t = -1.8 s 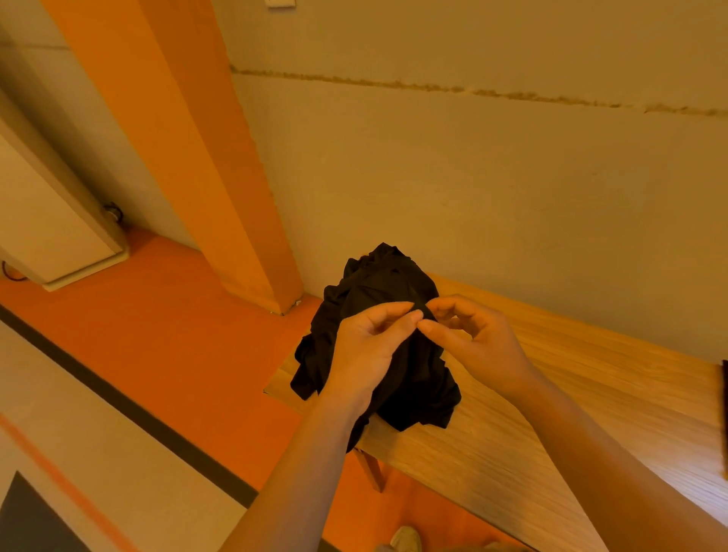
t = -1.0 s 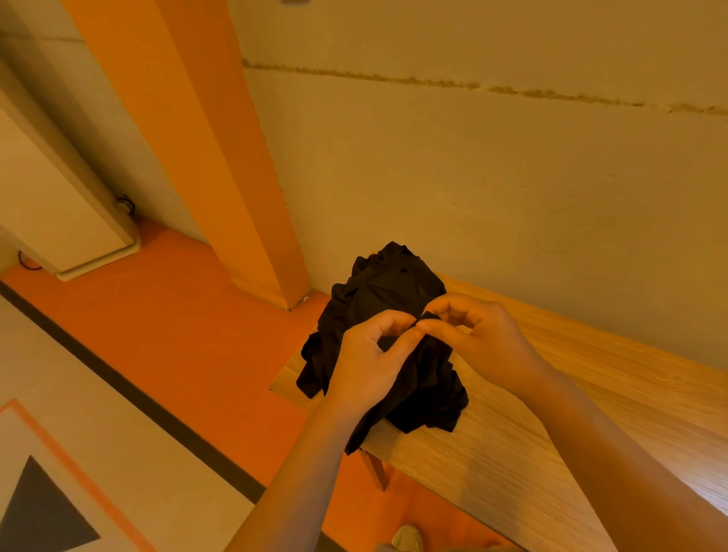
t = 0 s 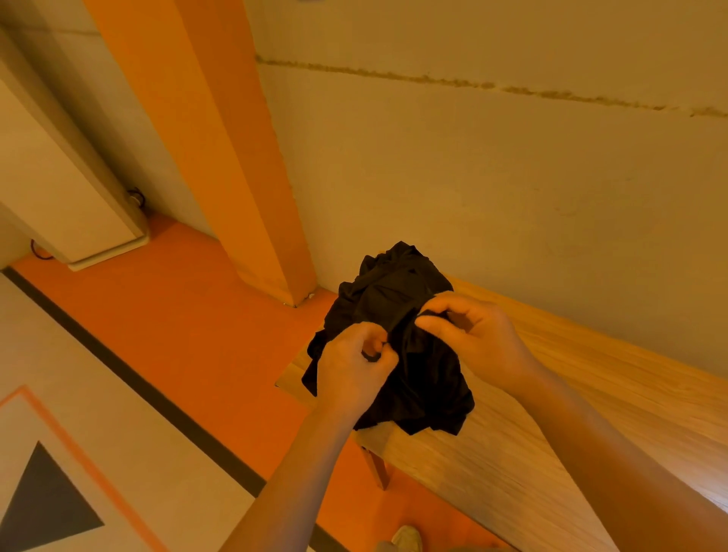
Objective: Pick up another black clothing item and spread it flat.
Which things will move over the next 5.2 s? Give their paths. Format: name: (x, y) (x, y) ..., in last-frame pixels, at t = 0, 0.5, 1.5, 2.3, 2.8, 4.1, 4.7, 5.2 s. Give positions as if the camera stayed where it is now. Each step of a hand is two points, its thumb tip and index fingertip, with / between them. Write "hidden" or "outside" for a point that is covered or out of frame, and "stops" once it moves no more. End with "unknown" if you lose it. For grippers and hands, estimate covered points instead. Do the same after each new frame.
black sleeveless shirt: (419, 370) (427, 355) (418, 334) (693, 134) outside (603, 396) (588, 460) (588, 466)
left hand: (392, 346)/(389, 346) (394, 342)/(394, 338) (387, 248)/(386, 249) outside outside (449, 386)/(448, 389) (408, 492)/(410, 489) (399, 503)/(413, 492)
right hand: (419, 320)/(413, 320) (445, 301)/(438, 299) (493, 270)/(482, 269) outside outside outside outside outside

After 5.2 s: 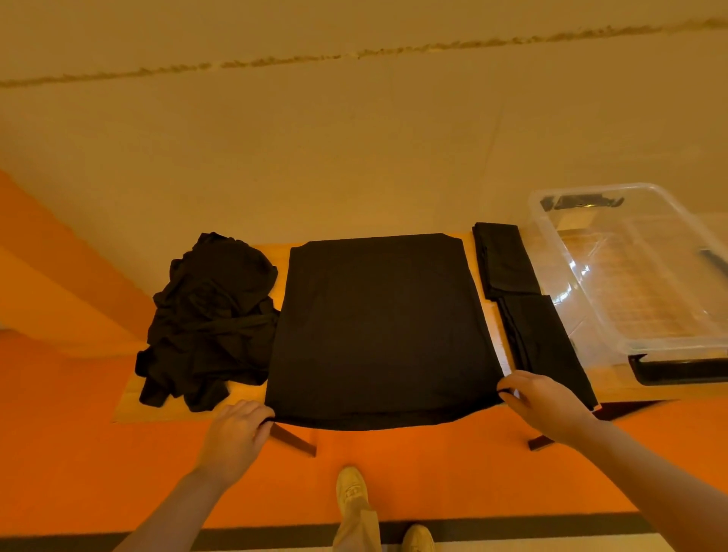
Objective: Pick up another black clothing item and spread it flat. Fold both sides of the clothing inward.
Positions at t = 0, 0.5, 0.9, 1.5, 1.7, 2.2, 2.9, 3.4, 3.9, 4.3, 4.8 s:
black sleeveless shirt: (381, 328) (382, 330) (382, 303) (377, 269) (373, 270) (376, 285) (387, 336) (382, 333) (386, 324) (385, 324) (388, 331)
left hand: (268, 440)/(273, 424) (266, 431)/(275, 421) (260, 348)/(266, 341) (294, 228)/(292, 233) (303, 234)/(294, 228) (343, 311)/(332, 292) (346, 398)/(325, 364) (341, 306)/(328, 287) (347, 268)/(335, 249) (341, 267)/(332, 250) (304, 313)/(305, 298)
right hand: (502, 397)/(493, 389) (516, 398)/(506, 392) (516, 326)/(508, 324) (460, 216)/(463, 218) (440, 229)/(447, 221) (409, 295)/(418, 277) (422, 375)/(432, 349) (417, 302)/(422, 280) (414, 255)/(428, 238) (420, 261)/(428, 242) (479, 305)/(472, 290)

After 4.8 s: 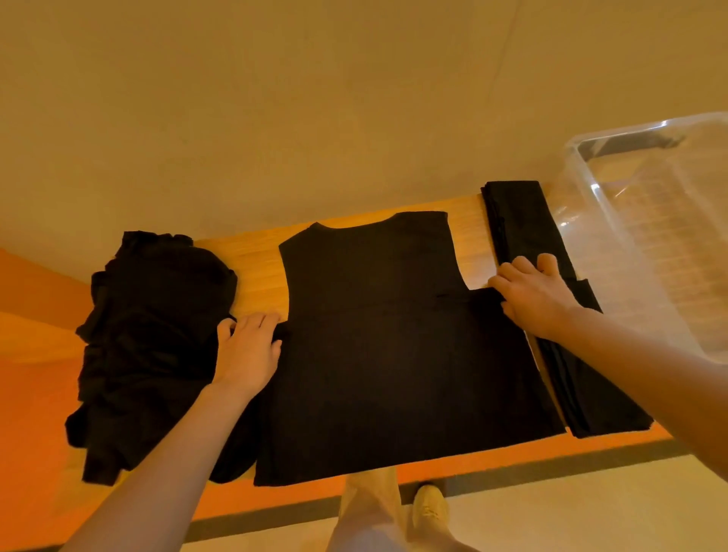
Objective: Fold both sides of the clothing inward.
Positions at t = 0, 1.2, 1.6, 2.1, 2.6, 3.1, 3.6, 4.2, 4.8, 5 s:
black sleeveless shirt: (389, 347) (389, 347) (375, 309) (376, 301) (369, 301) (374, 298) (378, 301) (379, 308) (383, 324) (383, 335)
left hand: (279, 335)/(278, 312) (244, 313)/(240, 304) (216, 234)/(215, 230) (260, 226)/(251, 219) (322, 247)/(306, 221) (364, 272)/(354, 246) (301, 311)/(278, 287) (356, 398)/(332, 364) (279, 425)/(259, 397) (292, 450)/(273, 423)
right hand: (501, 302)/(490, 281) (509, 270)/(505, 264) (500, 183)/(498, 181) (450, 201)/(458, 186) (409, 233)/(418, 207) (375, 270)/(375, 245) (453, 289)/(468, 258) (440, 379)/(446, 339) (494, 408)/(507, 358) (497, 421)/(508, 369)

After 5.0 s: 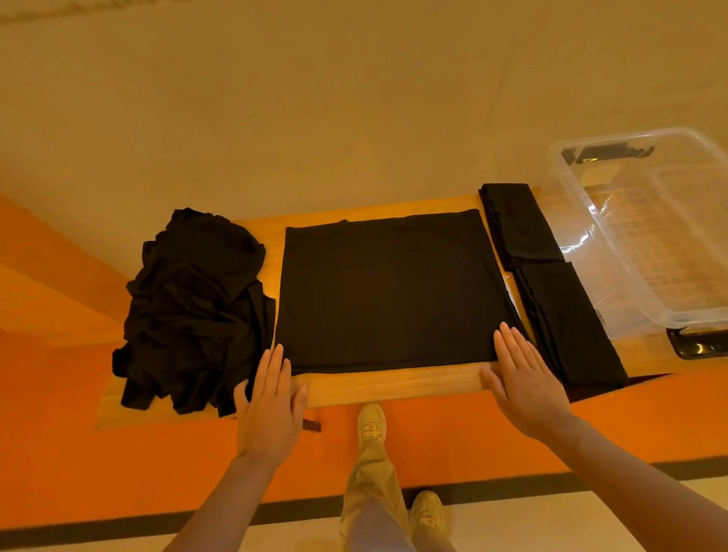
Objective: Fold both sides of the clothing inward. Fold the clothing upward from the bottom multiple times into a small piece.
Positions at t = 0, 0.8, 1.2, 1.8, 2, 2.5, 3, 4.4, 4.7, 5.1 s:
black sleeveless shirt: (389, 294) (395, 330) (399, 336) (398, 315) (395, 304) (384, 257) (370, 237) (365, 237) (366, 255) (376, 256)
left hand: (304, 387)/(287, 370) (269, 423)/(275, 412) (264, 425)/(266, 413) (256, 335)/(261, 326) (260, 292)/(261, 284) (274, 218)/(269, 222) (368, 240)/(366, 235) (365, 249)/(378, 238) (379, 225)/(370, 229) (373, 225)/(382, 228)
right hand: (485, 368)/(498, 331) (552, 420)/(527, 386) (562, 408)/(547, 384) (551, 308)/(546, 302) (533, 269)/(529, 263) (495, 203)/(497, 202) (386, 233)/(385, 231) (376, 246)/(372, 245) stops

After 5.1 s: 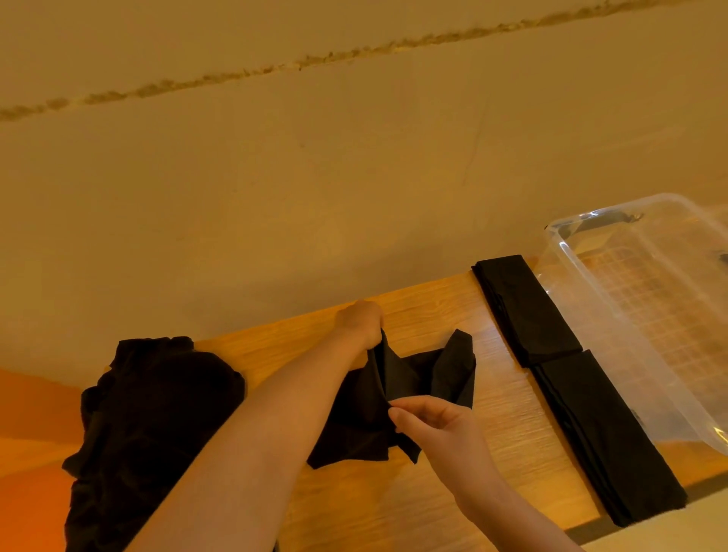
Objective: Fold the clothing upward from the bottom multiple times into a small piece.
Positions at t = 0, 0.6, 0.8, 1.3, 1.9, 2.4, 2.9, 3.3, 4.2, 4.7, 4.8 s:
black sleeveless shirt: (387, 393) (392, 352) (407, 323) (439, 311) (411, 271) (409, 285) (420, 406) (433, 441) (436, 441) (436, 451) (437, 451)
left hand: (369, 332)/(379, 333) (337, 275)/(352, 275) (327, 243)/(341, 243) (336, 207)/(324, 209) (317, 182)/(311, 187) (334, 313)/(333, 302) (376, 527)/(375, 508) outside (454, 508)/(428, 463) (433, 528)/(394, 473) (434, 491)/(405, 445)
right hand: (395, 411)/(389, 404) (482, 371)/(477, 356) (519, 310)/(510, 297) (593, 173)/(578, 169) (522, 149)/(509, 150) (500, 261)/(487, 255) (520, 475)/(507, 470) (538, 525)/(525, 505) (459, 513)/(442, 463) (516, 499)/(511, 434) (488, 486)/(480, 428)

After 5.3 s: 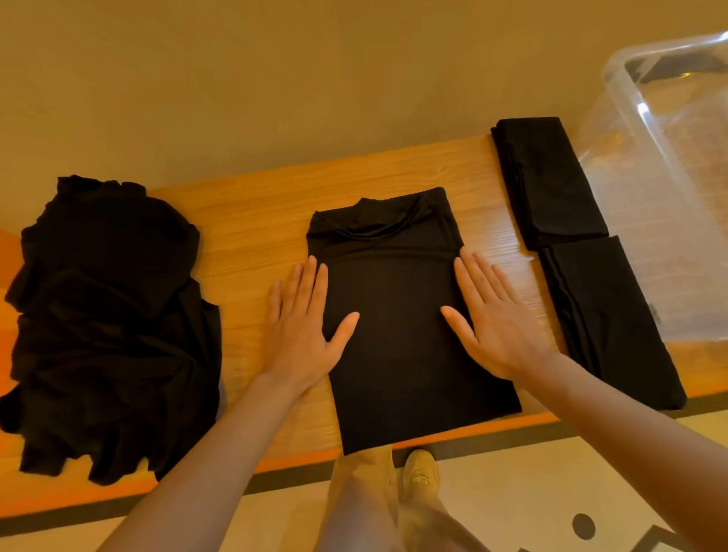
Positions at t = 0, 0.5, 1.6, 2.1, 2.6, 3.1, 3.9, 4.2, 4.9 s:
black sleeveless shirt: (398, 313) (399, 314) (402, 295) (399, 291) (407, 328) (420, 341) (414, 314) (413, 320) (415, 320)
left hand: (353, 311)/(320, 265) (376, 265)/(365, 227) (351, 214)/(328, 179) (391, 405)/(386, 352) (353, 450)/(362, 432) (332, 425)/(337, 408) (341, 316)/(341, 314) (341, 337)/(341, 334) (334, 327)/(327, 314)
right hand: (447, 302)/(458, 256) (390, 251)/(386, 226) (428, 201)/(451, 166) (440, 363)/(428, 322) (496, 428)/(473, 405) (514, 401)/(498, 386) (483, 312)/(486, 314) (489, 331)/(491, 332) (497, 325)/(504, 314)

